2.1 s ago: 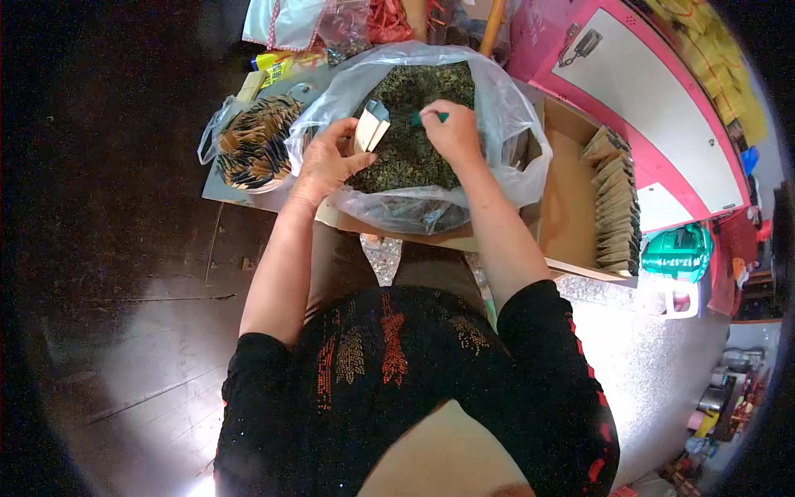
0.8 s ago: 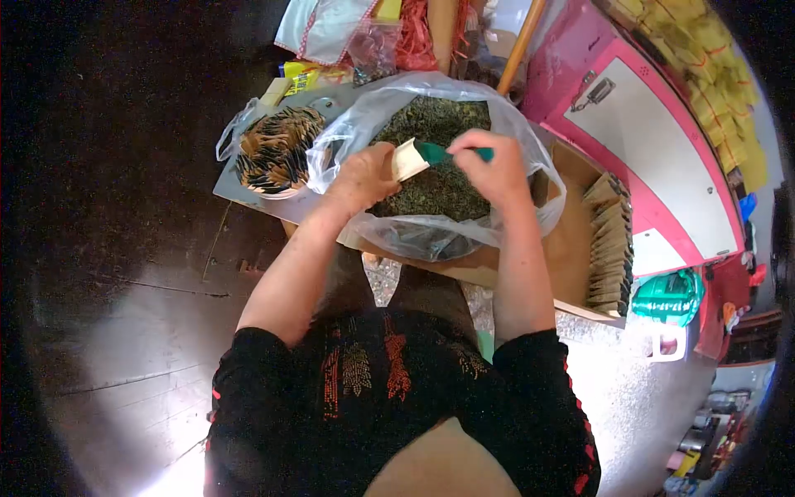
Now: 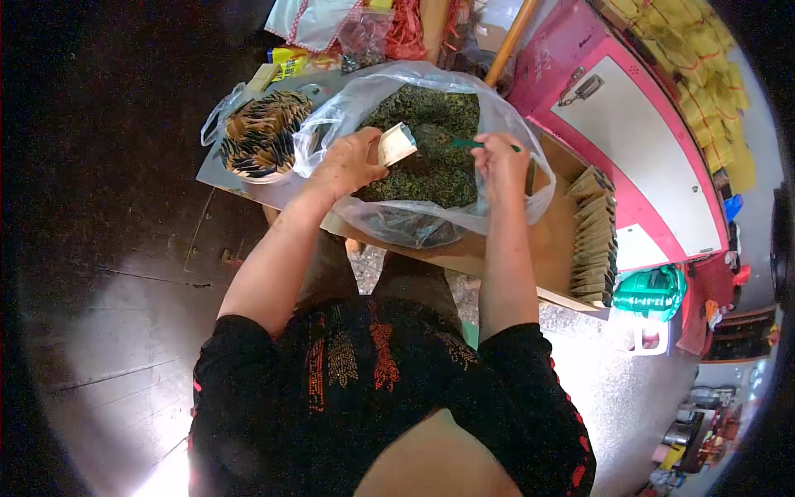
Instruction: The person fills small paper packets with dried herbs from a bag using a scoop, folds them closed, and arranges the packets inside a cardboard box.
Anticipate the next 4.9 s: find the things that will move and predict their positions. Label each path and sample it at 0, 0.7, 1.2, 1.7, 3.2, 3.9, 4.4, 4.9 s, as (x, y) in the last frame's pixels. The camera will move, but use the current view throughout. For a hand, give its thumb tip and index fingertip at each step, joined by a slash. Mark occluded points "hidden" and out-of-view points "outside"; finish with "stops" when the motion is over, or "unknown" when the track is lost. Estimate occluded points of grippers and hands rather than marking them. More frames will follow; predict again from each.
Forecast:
small tan paper packet: (395, 145) (396, 147) (396, 146) (397, 147) (398, 148) (401, 128) (412, 134) (416, 139)
green plastic scoop: (473, 144) (437, 134) (439, 150) (470, 137) (445, 140) (431, 167) stops
left hand: (384, 172)/(380, 135) (382, 174)/(380, 139) (384, 173)/(380, 140) (384, 170)/(381, 139) (385, 172)/(380, 141) (400, 161)/(386, 122) (412, 166)/(410, 126) (424, 171)/(433, 143)
right hand: (489, 139)/(479, 137) (452, 127)/(448, 129) (449, 144)/(441, 145) (489, 134)/(479, 131) (465, 136)/(453, 133) (456, 176)/(440, 150) (447, 145)/(437, 119) (432, 120)/(426, 116)

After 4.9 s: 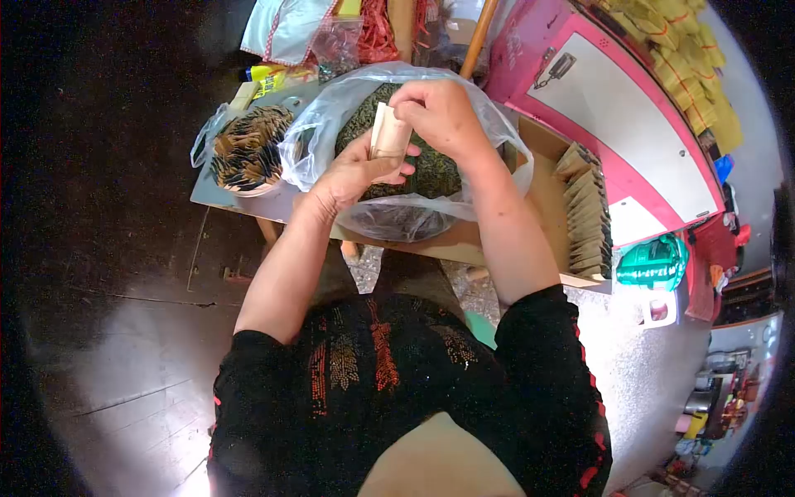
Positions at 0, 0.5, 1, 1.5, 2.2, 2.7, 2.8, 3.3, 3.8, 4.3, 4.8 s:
small tan paper packet: (390, 133) (412, 143) (577, 163) (569, 168) (570, 172) (571, 173) (571, 172) (570, 170) (577, 158) hidden hidden
left hand: (401, 163)/(408, 135) (415, 153)/(415, 125) (406, 166)/(401, 135) (408, 159)/(402, 134) (406, 179)/(403, 151) (402, 181)/(402, 155) (403, 181)/(402, 155) (404, 179)/(400, 156) (415, 176)/(416, 156) unknown
right hand: (401, 111)/(396, 109) (432, 128)/(439, 121) (590, 160)/(591, 162) (583, 166)/(583, 168) (582, 170)/(584, 170) (577, 172)/(582, 165) (578, 170)/(582, 163) (578, 173)/(581, 161) (584, 152)/(592, 138) (604, 278)/(673, 271) (641, 421)/(711, 458)

